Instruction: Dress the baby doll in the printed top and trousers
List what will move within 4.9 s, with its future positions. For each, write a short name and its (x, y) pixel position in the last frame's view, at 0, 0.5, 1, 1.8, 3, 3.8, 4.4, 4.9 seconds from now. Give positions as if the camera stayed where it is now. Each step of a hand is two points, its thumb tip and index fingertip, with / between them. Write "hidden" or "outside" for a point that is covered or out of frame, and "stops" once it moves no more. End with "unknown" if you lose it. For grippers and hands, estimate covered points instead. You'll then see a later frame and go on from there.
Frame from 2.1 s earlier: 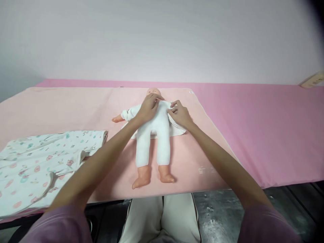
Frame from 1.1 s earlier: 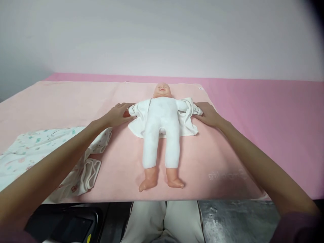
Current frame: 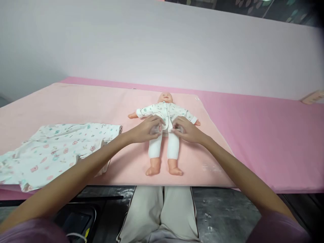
left hand: (163, 132)/(162, 129) (148, 118)/(146, 109) (142, 119)/(142, 111) (138, 114)/(137, 110) (131, 114)/(132, 113) (150, 136)/(151, 128) (145, 139)/(146, 138) (172, 103)/(167, 104)
right hand: (171, 127)/(174, 128) (184, 119)/(186, 113) (191, 118)/(190, 116) (147, 113)/(147, 112) (133, 115)/(137, 117) (186, 131)/(191, 134) (171, 131)/(170, 130) (174, 102)/(174, 102)

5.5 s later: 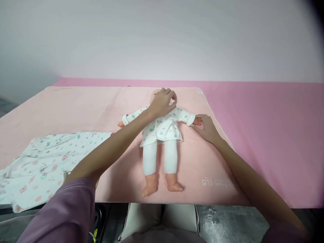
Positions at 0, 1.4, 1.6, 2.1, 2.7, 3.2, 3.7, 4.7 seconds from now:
baby doll: (161, 130) (160, 136) (160, 136) (160, 136) (160, 136) (159, 132) (167, 125) (167, 124)
printed baby top: (161, 126) (159, 116) (158, 118) (160, 125) (160, 124) (164, 120) (164, 120) (168, 119)
left hand: (175, 103)/(176, 102) (188, 119)/(182, 110) (189, 120)/(183, 110) (144, 146)/(143, 134) (140, 149)/(137, 152) (132, 127)/(130, 116) (142, 119)/(139, 111) (154, 117)/(151, 107)
right hand: (192, 126)/(192, 122) (183, 138)/(182, 138) (184, 145)/(184, 146) (185, 147)/(192, 148) (183, 142)/(189, 145) (187, 124)/(189, 113) (186, 114)/(186, 109) (180, 117)/(182, 108)

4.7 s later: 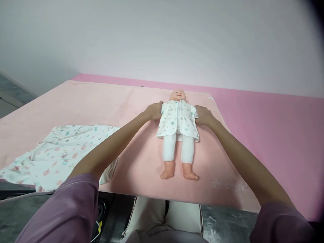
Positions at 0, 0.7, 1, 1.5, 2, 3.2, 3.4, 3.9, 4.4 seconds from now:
left hand: (166, 116)/(163, 107) (145, 113)/(150, 112) (144, 112)/(146, 111) (139, 113)/(142, 106) (191, 105)/(195, 103) unknown
right hand: (191, 119)/(194, 110) (162, 114)/(160, 106) (164, 110)/(162, 105) (177, 109)/(176, 103) (211, 123)/(214, 124) (212, 122)/(214, 121) (208, 123)/(212, 121) (208, 125)/(209, 124) (188, 133)/(191, 132)

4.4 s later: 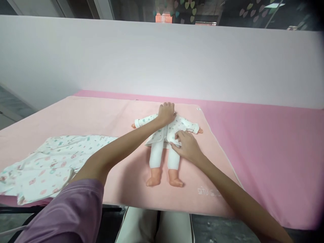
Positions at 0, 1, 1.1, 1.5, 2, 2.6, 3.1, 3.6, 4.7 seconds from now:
left hand: (177, 113)/(173, 108) (183, 117)/(182, 117) (184, 116)/(181, 118) (186, 114)/(185, 113) (184, 113)/(187, 113) (185, 118)/(184, 118) (166, 118)/(160, 118) (164, 114)/(161, 118) (149, 117)/(151, 113)
right hand: (174, 141)/(178, 139) (190, 142)/(188, 133) (186, 144)/(183, 134) (193, 139)/(197, 138) (196, 140)/(201, 144) (185, 152)/(180, 140) (165, 137)/(170, 141) (159, 134)/(166, 137) (127, 162)/(127, 148)

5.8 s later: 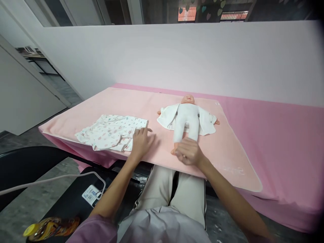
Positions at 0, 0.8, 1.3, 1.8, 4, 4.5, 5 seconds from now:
printed baby trousers: (124, 124) (173, 153) (162, 195) (177, 211) (221, 113) (200, 121) (201, 101)
left hand: (153, 135)/(152, 132) (169, 187)/(172, 177) (153, 169)/(160, 166) (165, 209)/(160, 212) (201, 82)/(188, 94) (195, 81)/(191, 84) (199, 75)/(202, 73)
right hand: (174, 153)/(180, 158) (181, 166)/(165, 161) (161, 232)/(155, 222) (182, 214)/(179, 199) unknown

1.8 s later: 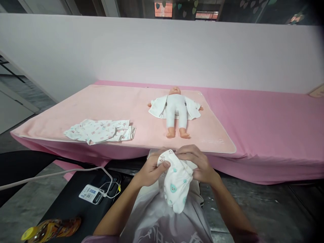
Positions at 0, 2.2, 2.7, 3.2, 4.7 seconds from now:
printed baby trousers: (177, 179) (201, 95) (186, 105) (185, 88) (193, 83)
left hand: (169, 162)/(164, 171) (185, 67)/(175, 80) (180, 66)/(177, 71) (183, 61)/(184, 61) (178, 74)/(182, 73)

